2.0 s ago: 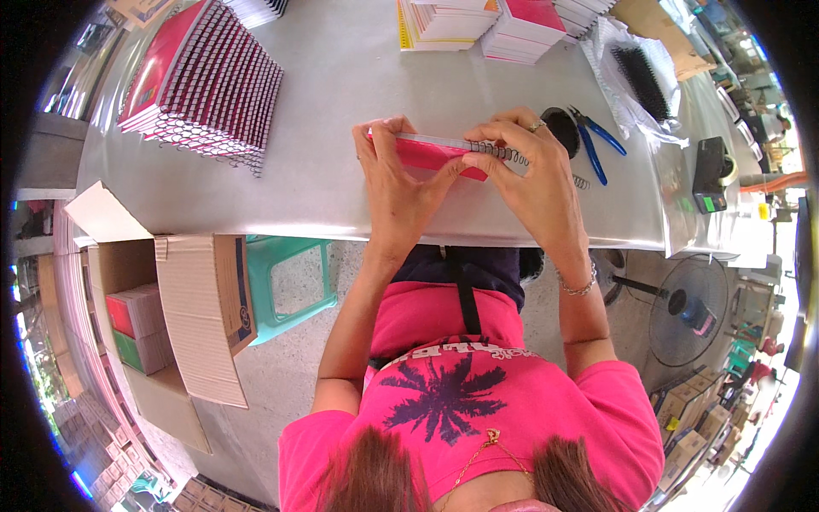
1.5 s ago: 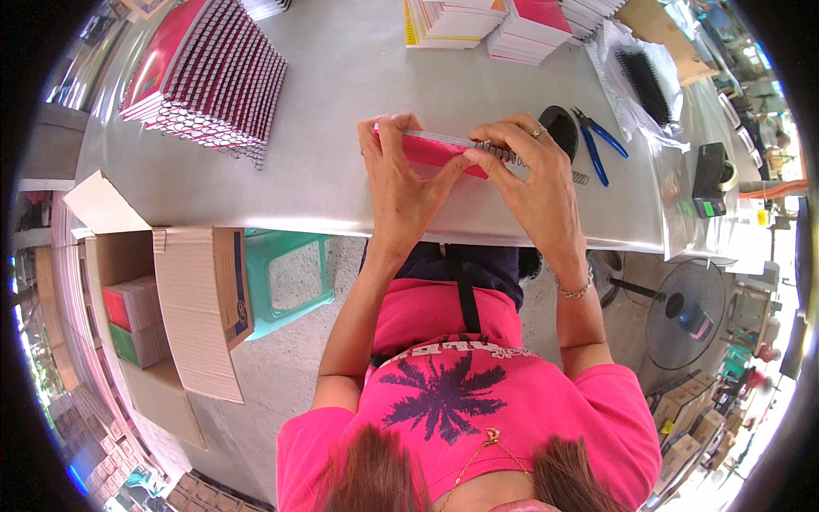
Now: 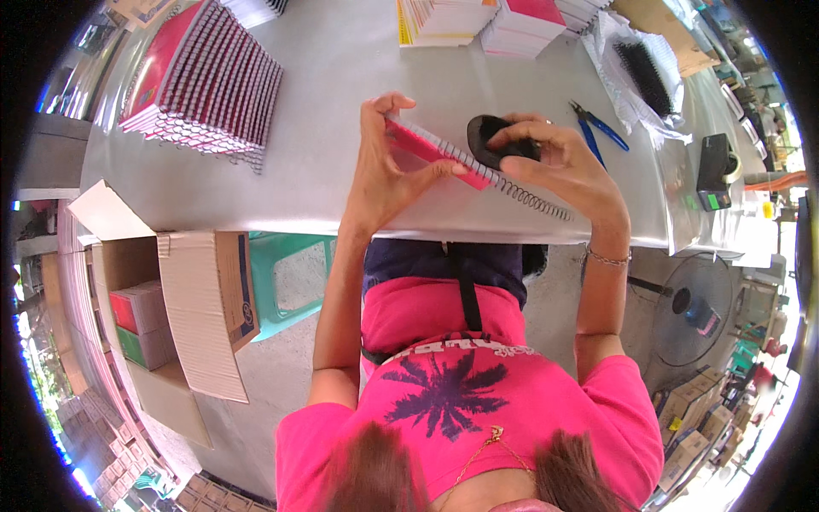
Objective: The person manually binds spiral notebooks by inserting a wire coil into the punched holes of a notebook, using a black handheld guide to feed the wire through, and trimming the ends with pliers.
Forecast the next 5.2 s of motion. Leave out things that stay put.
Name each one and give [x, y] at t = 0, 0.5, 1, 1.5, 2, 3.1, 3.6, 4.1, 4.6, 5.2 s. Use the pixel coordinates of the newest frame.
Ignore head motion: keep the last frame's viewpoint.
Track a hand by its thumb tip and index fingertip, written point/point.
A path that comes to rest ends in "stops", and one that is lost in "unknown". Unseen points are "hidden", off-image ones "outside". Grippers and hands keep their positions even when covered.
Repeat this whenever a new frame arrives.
pink notebook: [435, 154] [426, 152] [435, 162] [434, 158] [436, 167] [447, 169] [445, 166] [449, 172] [448, 171] [460, 146]
black wire coil: [509, 188] [511, 191] [513, 194] [507, 191] [503, 194] [501, 190] [478, 174] [474, 172] [467, 168] [475, 127]
black handheld guide: [499, 141] [491, 145] [503, 143] [470, 131] [477, 147] [473, 139] [463, 139] [469, 140] [458, 137] [509, 99]
left hand: [460, 175]/[405, 106] [455, 174]/[389, 93] [456, 180]/[396, 96] [457, 183]/[404, 101] [459, 185]/[409, 103] [436, 161]/[414, 115] [436, 161]/[416, 111] [435, 161]/[415, 107] [437, 161]/[420, 107] [431, 136]/[417, 117]
right hand: [506, 176]/[496, 151] [494, 196]/[481, 151] [510, 169]/[484, 149] [464, 159]/[466, 136] [475, 172]/[468, 144] [480, 158]/[482, 147] [471, 159]/[474, 149] [487, 143]/[475, 137] [470, 150]/[465, 143] [571, 121]/[594, 105]

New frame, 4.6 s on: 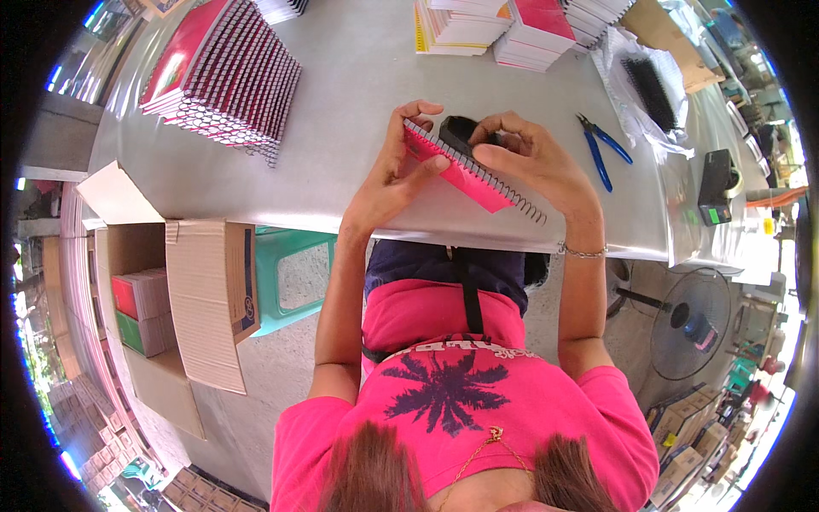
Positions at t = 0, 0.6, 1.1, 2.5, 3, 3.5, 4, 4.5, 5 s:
pink notebook: [458, 169] [471, 146] [469, 148] [444, 121] [126, 45] [185, 59] [183, 62] [184, 44] [184, 44]
black wire coil: [476, 169] [484, 129] [482, 131] [441, 96] [148, 11] [214, 41] hidden hidden hidden
black handheld guide: [468, 138] [517, 102] stops
blue-handled pliers: [599, 143] [599, 137] [587, 159] [504, 174] [581, 146] [585, 145] [594, 155] stops
pink notebook: [544, 15] [544, 15] [544, 15] [544, 15] [544, 15] [544, 15] [544, 15] [575, 24] [514, 94]
left hand: [448, 161]/[433, 108] [442, 136]/[429, 118] [439, 138]/[429, 131] [398, 131]/[393, 93] unknown
right hand: [480, 151]/[475, 145] [576, 128]/[599, 113] [558, 161]/[587, 135] [507, 171]/[495, 160] [575, 147]/[583, 128] [577, 144]/[582, 123] [555, 28]/[555, 35] [580, 44]/[584, 46] [638, 74]/[642, 68]

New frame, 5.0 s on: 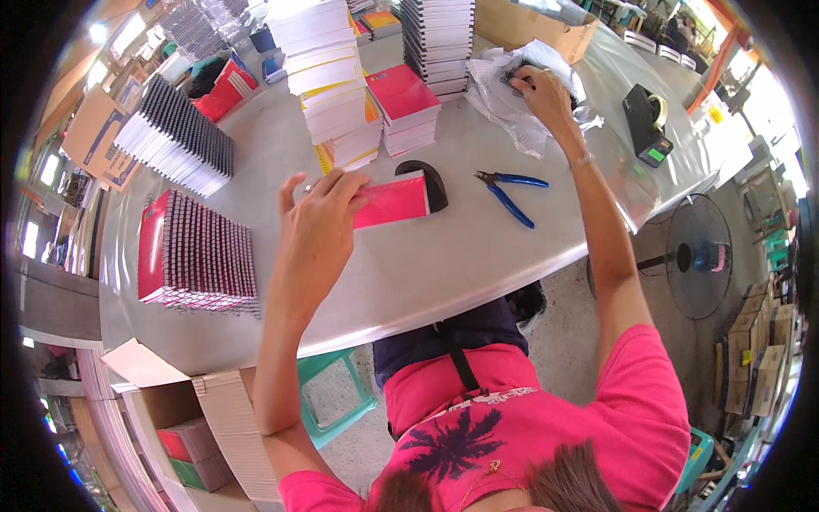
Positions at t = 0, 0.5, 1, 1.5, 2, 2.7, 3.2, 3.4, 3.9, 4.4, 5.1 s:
pink notebook: [386, 202] [362, 248] [362, 250] [362, 245] [359, 250] [360, 249] [361, 247] [360, 249] [360, 250] [354, 251] [346, 259]
black wire coil: hidden [471, 92] [442, 211] [447, 217] [444, 214] [440, 209] [437, 211] [434, 216] [435, 222] [426, 226] [437, 236]
left hand: [360, 201]/[365, 186] [400, 251]/[378, 232] [411, 239]/[381, 230] [409, 235]/[379, 225] [394, 235]/[377, 226] [388, 238]/[348, 233] [390, 237]/[352, 232] [390, 238]/[352, 234] [390, 240]/[353, 232] [386, 241]/[347, 230] [386, 253]/[334, 233]
right hand: [513, 85]/[515, 76] [483, 116]/[477, 109] [433, 222]/[424, 209] [427, 223]/[422, 215] [412, 218]/[415, 215] [400, 224]/[400, 216] [404, 226]/[399, 211] [406, 228]/[401, 212] [405, 230]/[405, 217] [400, 232]/[401, 220] [441, 211]/[425, 176]

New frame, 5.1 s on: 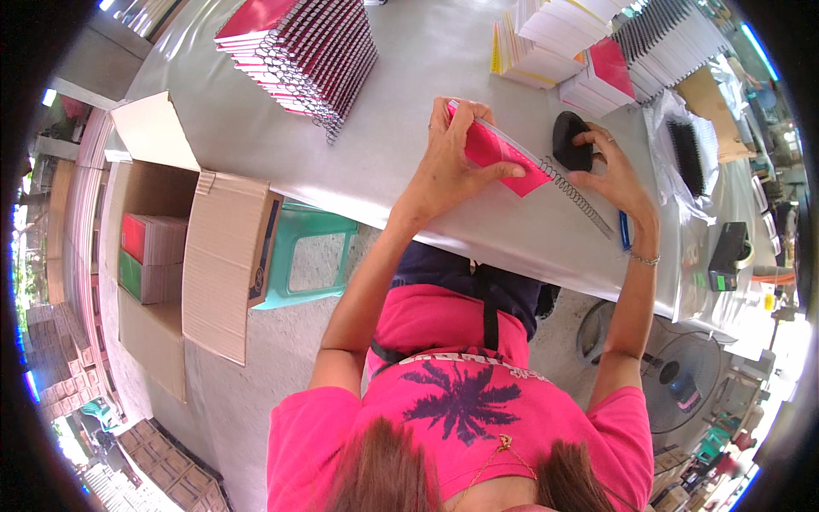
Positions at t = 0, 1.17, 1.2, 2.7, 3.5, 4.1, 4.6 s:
black handheld guide: [572, 141] [554, 176] [552, 173] [525, 130] [574, 127] stops
blue-handled pliers: [623, 225] [623, 225] [623, 225] [623, 225] [603, 202] [496, 184] [541, 212]
pink notebook: [499, 151] [476, 157] [473, 153] [484, 162] [508, 150] [517, 150] [514, 145]
black wire coil: [576, 197] [569, 224] [572, 226] [503, 164] [514, 132] [519, 137] [518, 120]
left hand: [518, 174]/[486, 119] [505, 176]/[465, 104] [505, 177]/[464, 104] [508, 180]/[475, 100] [497, 141]/[493, 126] [474, 158]/[494, 132] [475, 134]/[488, 107]
right hand: [572, 178]/[576, 140] [563, 209]/[556, 181] [562, 214]/[555, 186] [523, 158]/[526, 143] [584, 214]/[616, 189] [487, 208]/[513, 176] [543, 204]/[533, 194]

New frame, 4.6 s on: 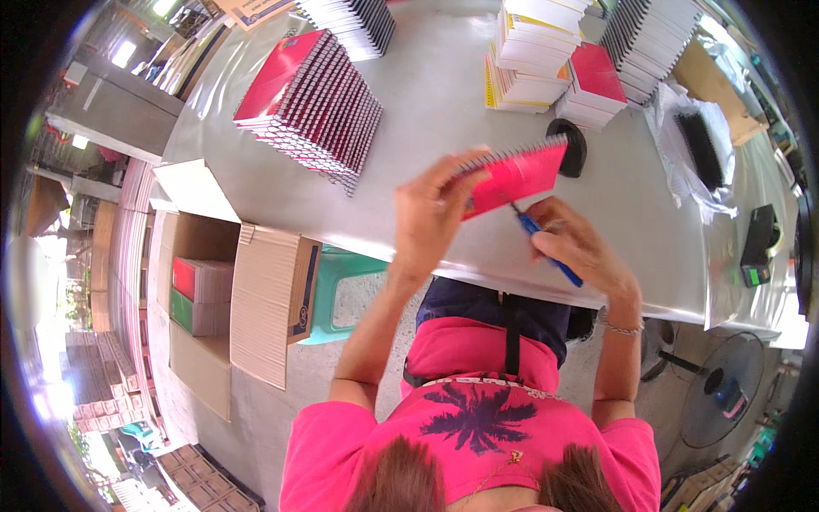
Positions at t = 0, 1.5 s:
blue-handled pliers: [543, 238] [640, 182]
pink notebook: [512, 177] [269, 75]
black wire coil: [509, 152] [291, 77]
left hand: [468, 174]/[475, 147] [224, 81]/[216, 82]
right hand: [542, 230]/[535, 221] [604, 77]/[606, 90]

